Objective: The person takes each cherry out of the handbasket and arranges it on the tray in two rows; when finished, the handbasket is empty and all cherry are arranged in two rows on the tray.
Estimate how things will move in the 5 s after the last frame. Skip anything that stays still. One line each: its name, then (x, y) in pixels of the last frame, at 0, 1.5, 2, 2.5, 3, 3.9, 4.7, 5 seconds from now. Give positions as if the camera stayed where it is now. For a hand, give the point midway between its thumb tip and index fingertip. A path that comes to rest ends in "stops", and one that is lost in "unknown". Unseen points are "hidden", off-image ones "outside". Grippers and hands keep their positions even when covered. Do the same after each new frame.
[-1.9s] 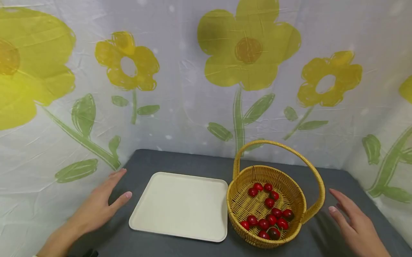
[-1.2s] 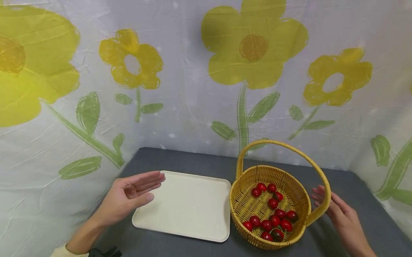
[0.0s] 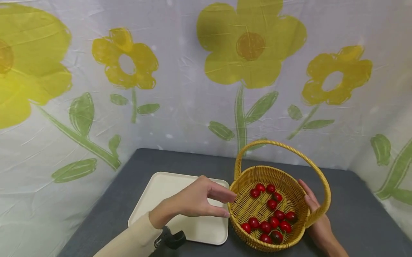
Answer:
red cherry: (246, 228) hidden hidden (257, 214) (234, 202) (197, 188) (222, 188) (224, 189)
left hand: (228, 205) (250, 228) (264, 220) (259, 216) (230, 199) (193, 188) (217, 187) (221, 188)

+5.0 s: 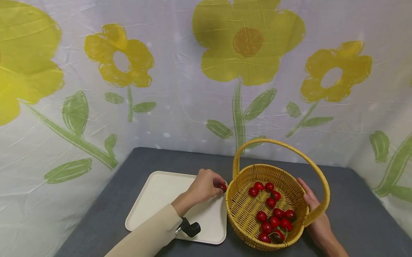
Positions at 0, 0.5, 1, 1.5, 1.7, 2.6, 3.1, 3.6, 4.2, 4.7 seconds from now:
red cherry: (265, 238) (265, 238) (265, 238) (265, 238) (265, 238) (265, 238) (265, 238) (269, 239) (274, 225) (243, 204)
left hand: (219, 187) (219, 190) (215, 183) (213, 190) (223, 199) (265, 224) (265, 226) (262, 238) (269, 223) (239, 203)

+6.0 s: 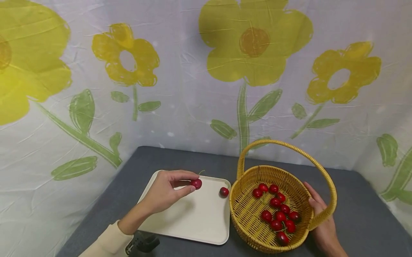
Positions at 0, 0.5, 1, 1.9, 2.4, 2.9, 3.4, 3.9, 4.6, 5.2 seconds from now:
red cherry: (196, 183) (201, 185) (211, 187) stops
dark red cherry: (283, 238) (283, 238) (283, 238) (283, 238) (283, 238) (283, 238) (283, 238) (283, 238) (284, 239) (288, 229)
left hand: (193, 183) (198, 184) (208, 186) (212, 187) (209, 184) (223, 189) (265, 221) (281, 236) (278, 238) (287, 229)

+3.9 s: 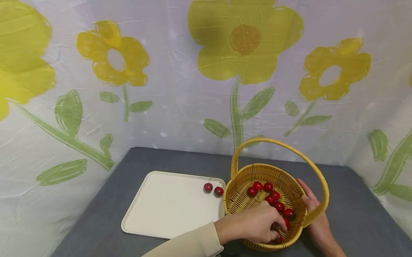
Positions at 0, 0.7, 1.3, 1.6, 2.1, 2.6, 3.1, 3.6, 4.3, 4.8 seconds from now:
dark red cherry: (278, 238) (278, 238) (282, 227) (285, 223) (287, 219) (269, 210) (213, 197) (181, 197) (194, 182) (200, 184)
left hand: (276, 234) (273, 236) (282, 227) (283, 223) (285, 219) (265, 207) (210, 196) (178, 197) (191, 181) (196, 182)

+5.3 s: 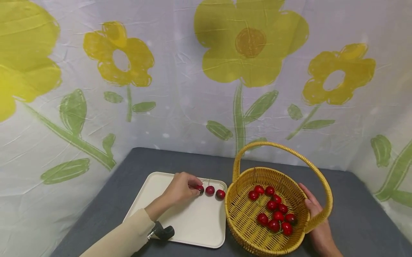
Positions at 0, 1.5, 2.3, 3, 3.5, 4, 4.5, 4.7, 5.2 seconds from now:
left hand: (196, 188) (224, 196) (266, 215) (258, 223) (259, 229) (263, 221) (266, 217) stops

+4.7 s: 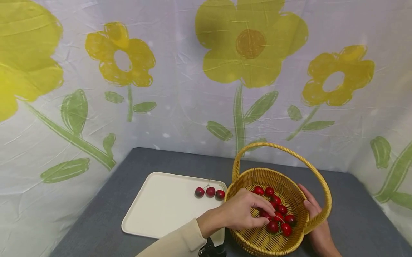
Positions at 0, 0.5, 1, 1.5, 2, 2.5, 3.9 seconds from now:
red cherry: (266, 216) (267, 215) (252, 203) (189, 192) (179, 189) (187, 190) (191, 190)
left hand: (265, 216) (265, 215) (250, 204) (189, 192) (177, 189) (185, 190) (191, 185)

